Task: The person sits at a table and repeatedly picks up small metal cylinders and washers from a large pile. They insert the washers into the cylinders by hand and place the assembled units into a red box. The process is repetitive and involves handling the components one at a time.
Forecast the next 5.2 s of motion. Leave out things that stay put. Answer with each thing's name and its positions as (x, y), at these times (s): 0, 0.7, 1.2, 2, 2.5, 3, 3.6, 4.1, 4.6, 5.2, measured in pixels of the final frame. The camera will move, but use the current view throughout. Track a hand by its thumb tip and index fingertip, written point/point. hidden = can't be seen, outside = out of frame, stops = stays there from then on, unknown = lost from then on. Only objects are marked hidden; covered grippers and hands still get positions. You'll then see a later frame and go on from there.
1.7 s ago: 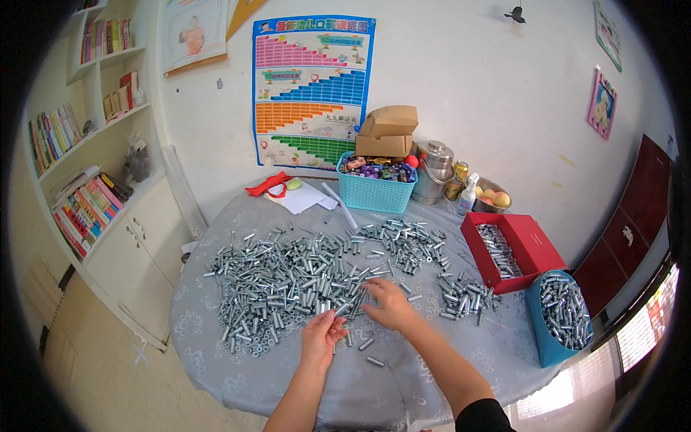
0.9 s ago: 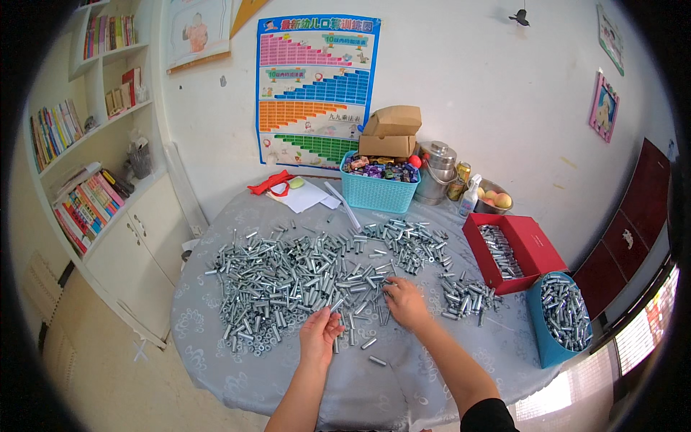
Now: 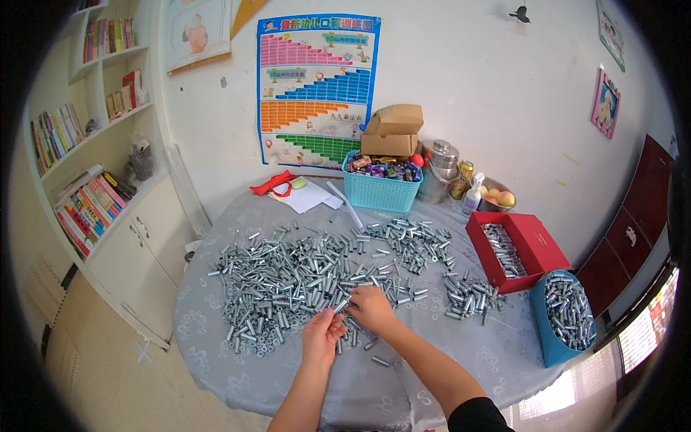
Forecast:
silver metal sleeve bolt: (340, 307) (358, 314) (367, 321) (369, 324) (371, 325) (371, 325) (368, 322) (372, 325) stops
small metal nut: hidden (369, 307) (378, 318) (381, 321) (383, 323) (383, 324) (380, 320) (384, 325) stops
left hand: (329, 312)/(333, 311) (342, 316)/(347, 317) (356, 322)/(360, 320) (356, 322)/(360, 324) (357, 323)/(363, 324) (359, 322)/(364, 325) (354, 321)/(360, 324) (358, 322)/(363, 324) (358, 324)/(364, 326) (362, 328)/(366, 328)
right hand: (350, 308)/(351, 300) (372, 312)/(368, 302) (379, 319)/(382, 313) (381, 325)/(385, 320) (382, 327)/(386, 322) (383, 329)/(387, 322) (382, 326)/(381, 315) (385, 332)/(385, 319) (386, 329)/(387, 321) (388, 329)/(390, 327)

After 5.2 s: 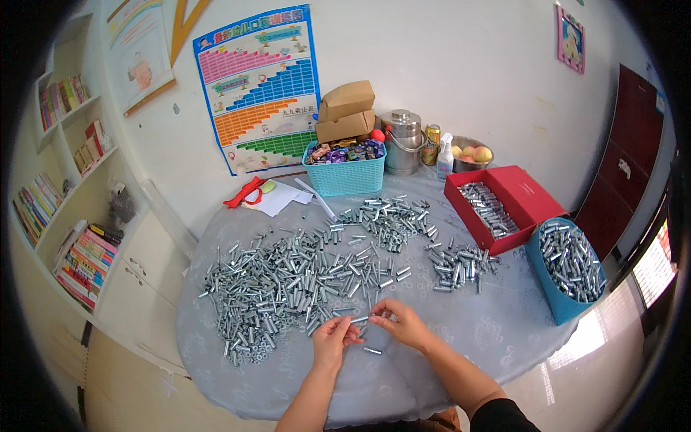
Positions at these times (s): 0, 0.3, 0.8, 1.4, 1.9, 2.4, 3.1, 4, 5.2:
silver metal sleeve bolt: (360, 320) (365, 323) (359, 317) (359, 318) (409, 279) hidden hidden hidden hidden
silver metal sleeve bolt: hidden hidden hidden hidden hidden hidden (368, 319) (372, 311) (344, 324)
left hand: (346, 320)/(352, 319) (350, 321)/(357, 321) (342, 319)/(347, 319) (345, 319)/(350, 317) (338, 317)/(339, 310) (332, 318)/(331, 313) (336, 310)/(335, 307) (345, 317)/(344, 313) (335, 319)/(343, 319)
right hand: (372, 317)/(375, 314) (376, 316)/(380, 320) (383, 307)/(375, 316) (372, 318)/(369, 312) (420, 279)/(416, 281) (419, 279)/(421, 267) (374, 323)/(373, 314) (378, 315)/(377, 307) (362, 326)/(362, 315)

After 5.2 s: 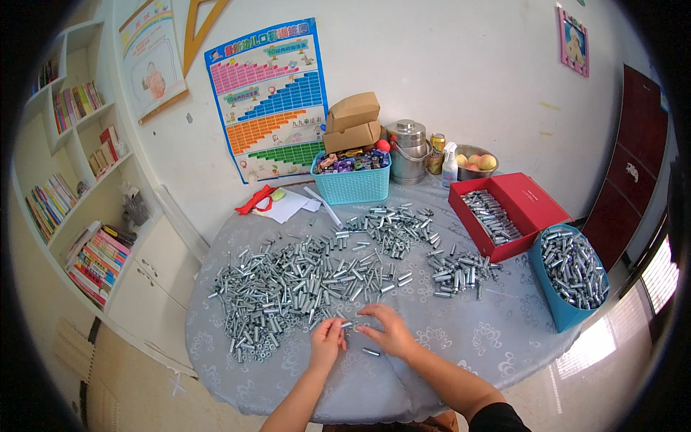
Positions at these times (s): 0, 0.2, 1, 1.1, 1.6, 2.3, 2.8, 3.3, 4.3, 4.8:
silver metal sleeve bolt: (345, 326) (329, 322) (346, 328) (350, 329) (350, 329) (350, 318) (327, 311) (339, 314) (306, 313) (306, 308)
small metal washer: hidden hidden (358, 328) (360, 328) (356, 328) (365, 312) (358, 319) (355, 301) hidden hidden
left hand: (338, 321)/(346, 321) (321, 319)/(332, 320) (336, 324)/(348, 327) (340, 324)/(352, 328) (341, 326)/(353, 328) (341, 325)/(344, 318) (322, 319)/(326, 313) (330, 321)/(334, 316) (299, 316)/(302, 312) (298, 315)/(300, 311)
right hand: (363, 328)/(364, 317) (365, 332)/(364, 323) (361, 325)/(364, 325) (362, 324)/(364, 323) (360, 327)/(360, 320) (370, 316)/(369, 312) (363, 321)/(360, 315) (360, 301)/(360, 300) (352, 306)/(353, 305) (330, 303)/(330, 297)

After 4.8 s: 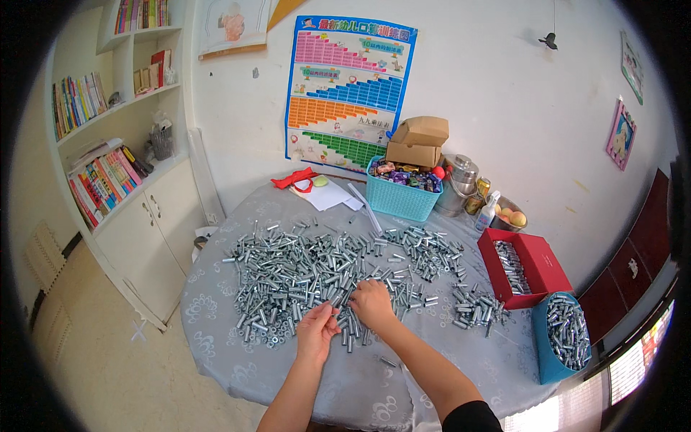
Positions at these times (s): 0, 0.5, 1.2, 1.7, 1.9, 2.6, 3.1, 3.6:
silver metal sleeve bolt: (337, 303) (345, 304) (364, 317) (362, 315) (365, 317) (371, 324) (440, 315) hidden
left hand: (327, 308)/(329, 304) (335, 312)/(338, 308) (355, 322)/(359, 323) (353, 320)/(357, 319) (354, 320)/(359, 320) (361, 327)/(364, 323) (354, 323)/(356, 316) (348, 321)/(350, 318)
right hand: (353, 304)/(355, 298) (356, 301)/(359, 296) (378, 316)/(377, 315) (391, 312)/(380, 325) (392, 312)/(379, 322) (383, 323)/(378, 320) (446, 318)/(448, 315) (428, 313)/(427, 305)

